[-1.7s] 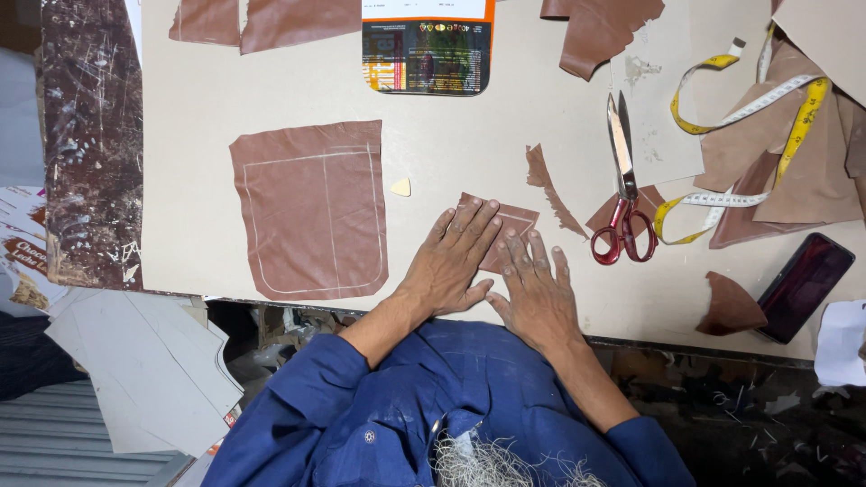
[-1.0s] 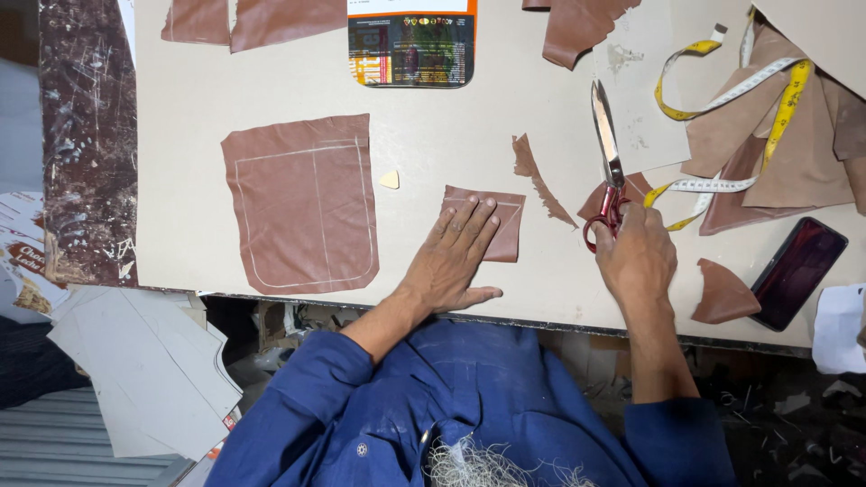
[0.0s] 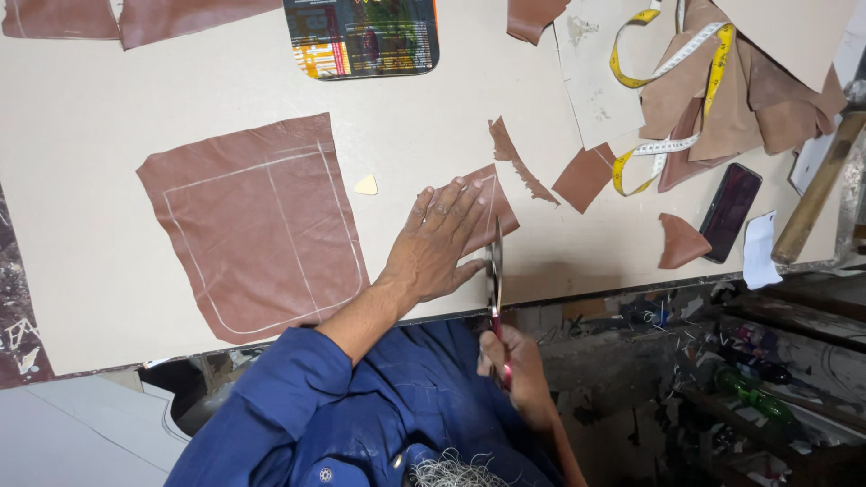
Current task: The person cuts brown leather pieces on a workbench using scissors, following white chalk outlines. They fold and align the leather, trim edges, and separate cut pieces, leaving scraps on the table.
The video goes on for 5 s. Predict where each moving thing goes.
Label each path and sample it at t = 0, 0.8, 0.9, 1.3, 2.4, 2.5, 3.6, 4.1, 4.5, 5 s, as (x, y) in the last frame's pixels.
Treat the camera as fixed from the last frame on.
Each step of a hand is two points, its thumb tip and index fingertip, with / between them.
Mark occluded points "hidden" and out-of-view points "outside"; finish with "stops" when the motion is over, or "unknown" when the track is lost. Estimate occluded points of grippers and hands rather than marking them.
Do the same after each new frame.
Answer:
red-handled scissors: (495, 291) (494, 280) (495, 278) (502, 261) (572, 209) (570, 208) (510, 265) (522, 247) (556, 203) (556, 203)
small chalk-marked brown leather strip: (480, 210) (481, 209) (480, 210) (482, 208) (460, 209) (460, 209) (466, 202) (465, 204) (459, 211) (446, 220)
left hand: (483, 263)/(480, 200) (488, 267)/(483, 199) (486, 266)/(482, 200) (486, 265)/(482, 198) (425, 249)/(420, 233) (427, 248)/(418, 238) (480, 248)/(487, 231) (483, 248)/(492, 229) (450, 254)/(424, 253) (441, 246)/(434, 236)
right hand: (481, 335)/(482, 351) (474, 319)/(473, 344) (473, 320)/(472, 346) (480, 290)/(485, 313) (549, 256)/(552, 264) (548, 252)/(550, 258) (505, 294)/(499, 311) (502, 284)/(506, 297) (482, 208)/(474, 181) (456, 206)/(456, 189)

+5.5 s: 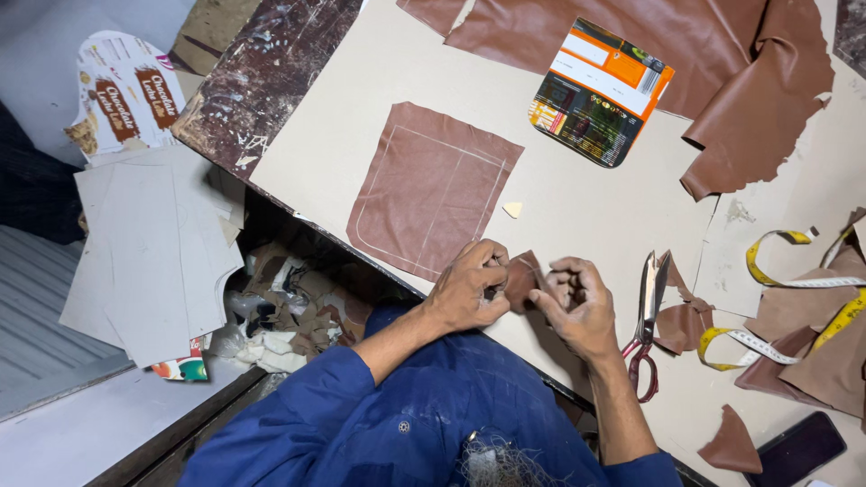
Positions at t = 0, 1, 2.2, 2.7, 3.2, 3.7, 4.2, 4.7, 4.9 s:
small chalk-marked brown leather strip: (525, 280) (448, 201) (458, 154) (458, 157) (455, 156) (457, 152) (453, 145) stops
left hand: (501, 299)/(494, 292) (406, 193)/(401, 174) (414, 114)/(403, 120) (419, 132)/(399, 125) (411, 107)/(402, 113) (423, 193)/(435, 139) (380, 188)/(390, 163) (366, 157)/(375, 144) (386, 165)/(394, 155)
right hand: (539, 291)/(552, 275) (496, 215)/(501, 226) (380, 216)/(404, 163) (379, 219)/(403, 164) (382, 224)/(402, 165) (455, 207)/(479, 166) (500, 235)/(502, 220) (621, 372)/(640, 372) (626, 378)/(664, 379)

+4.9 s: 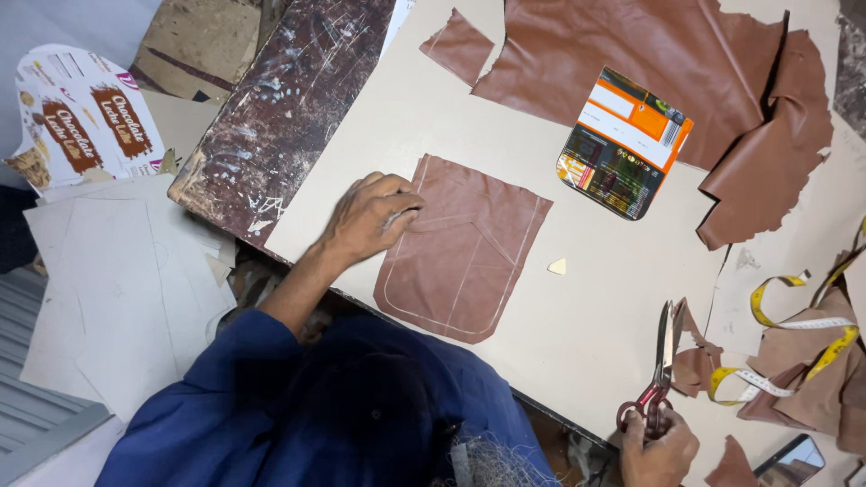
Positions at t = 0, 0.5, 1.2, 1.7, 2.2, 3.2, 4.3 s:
red-handled scissors: (662, 375) (659, 372) (646, 365) (639, 362) (605, 346) (585, 327) (590, 304)
small chalk-marked brown leather strip: (483, 198) (478, 192) (478, 196) (475, 196) (468, 196) stops
left hand: (408, 217)/(417, 207) (495, 260)/(498, 249) (489, 228)/(488, 226) (491, 237)/(492, 237) (494, 254)/(496, 248) (485, 267)/(482, 254) (489, 263)/(492, 253)
right hand: (637, 410)/(671, 408) (633, 403)/(652, 420) (620, 405)/(629, 413) (621, 402)/(615, 401) (605, 389)/(605, 392) (585, 364)/(584, 371) (611, 345)/(618, 327)

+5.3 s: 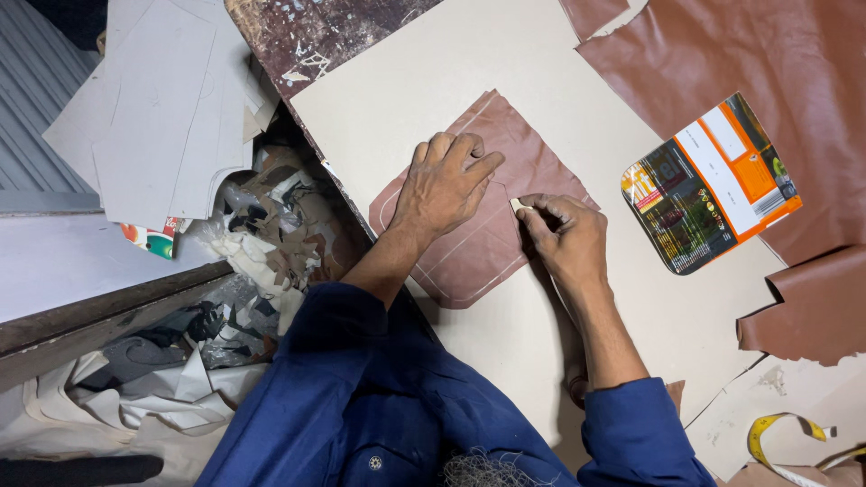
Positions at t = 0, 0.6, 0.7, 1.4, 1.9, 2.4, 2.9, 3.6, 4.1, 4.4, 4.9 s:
red-handled scissors: (574, 345) (574, 345) (574, 345) (574, 345) (574, 345) (574, 345) (574, 345) (587, 344) (569, 330) (564, 306) (551, 306)
pocket-shaped brown leather piece: (474, 223) (474, 223) (474, 223) (474, 223) (474, 223) (474, 223) (474, 223) (474, 223) (471, 206) stops
triangular tailor's chalk: (518, 206) (510, 215) (515, 225) (495, 180) (471, 169) (419, 147) (595, 207) (625, 255) stops
left hand: (485, 180)/(500, 158) (486, 180)/(502, 160) (486, 179)/(502, 159) (436, 178)/(444, 166) (428, 177)/(435, 164) (426, 180)/(425, 180) (428, 176)/(429, 175) (523, 252)/(523, 232) (516, 244)/(518, 238) (518, 252)/(515, 242) (514, 253)/(517, 243)
right hand: (525, 212)/(525, 201) (530, 220)/(528, 208) (535, 231)/(535, 219) (525, 188)/(522, 176) (501, 180)/(497, 167) (454, 159)/(452, 145) (613, 209)/(622, 197) (582, 395)/(598, 397) (580, 371)/(577, 385) (568, 345)/(575, 368) (546, 349)/(560, 368)

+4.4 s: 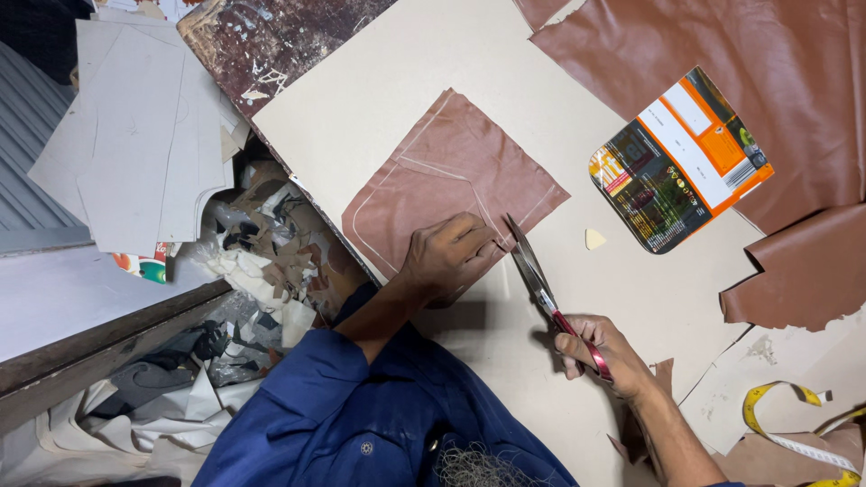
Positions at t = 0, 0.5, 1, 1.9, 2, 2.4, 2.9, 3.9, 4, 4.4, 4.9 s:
red-handled scissors: (544, 295) (532, 296) (525, 273) (520, 265) (519, 266) (518, 280) (426, 343) (411, 317) (409, 318) (414, 315) (417, 308)
small chalk-marked brown leather strip: (494, 157) (494, 157) (494, 157) (494, 157) (494, 157) (494, 157) (484, 184) (482, 200) stops
pocket-shaped brown leather piece: (438, 202) (438, 203) (436, 201) (431, 200) (431, 201) (451, 218) stops
left hand: (493, 245)/(489, 236) (491, 246)/(493, 236) (494, 249)/(494, 240) (495, 255)/(487, 249) (482, 252)/(479, 250) (437, 225)/(449, 224) (495, 168)/(506, 143) (407, 255)/(418, 259) (407, 256)/(419, 262) (407, 261)/(418, 264) (405, 264)/(417, 264)
right hand: (554, 333)/(565, 356) (535, 339)/(551, 356) (528, 314)/(547, 331) (520, 308)/(541, 324) (519, 307)/(541, 326) (509, 325)/(540, 346) (399, 379)/(394, 393) (362, 352)/(353, 364) (360, 352)/(351, 368) (377, 337)/(369, 358) (387, 323)/(377, 349)

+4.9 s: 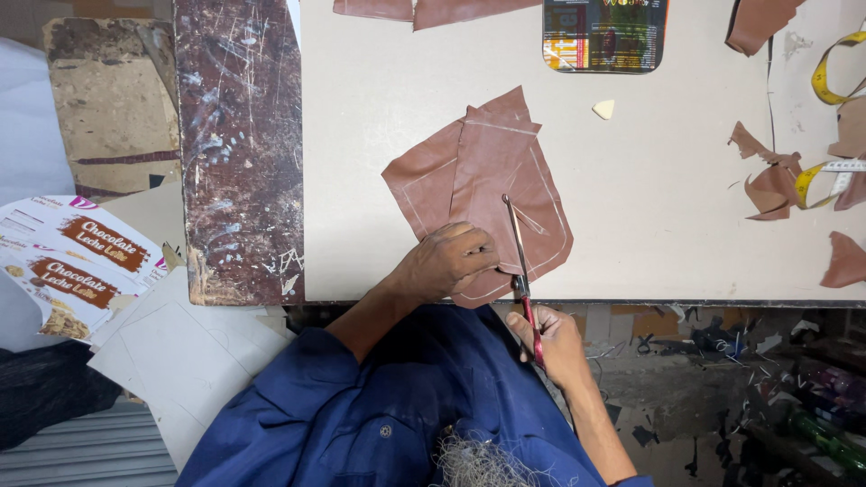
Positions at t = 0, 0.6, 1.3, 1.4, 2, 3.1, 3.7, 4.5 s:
red-handled scissors: (522, 287) (631, 303) (692, 199) (702, 212) stops
small chalk-marked brown leather strip: (489, 173) (485, 160) (487, 153) (454, 155) (269, 170) stops
pocket-shaped brown leather piece: (506, 216) (506, 216) (506, 216) (506, 216) (586, 206) outside outside outside
orange and black cardboard template: (605, 31) (605, 31) (605, 31) (605, 31) (605, 31) outside outside outside
left hand: (485, 271)/(494, 263) (506, 245)/(490, 186) (475, 177)/(465, 159) (426, 164)/(413, 152) (405, 128)/(390, 110) outside outside (856, 68)/outside
right hand: (510, 316)/(522, 338) (603, 308)/(588, 324) (642, 230)/(665, 217) (602, 229)/(622, 220) (637, 210)/(636, 193) outside (712, 217)/(719, 178) outside

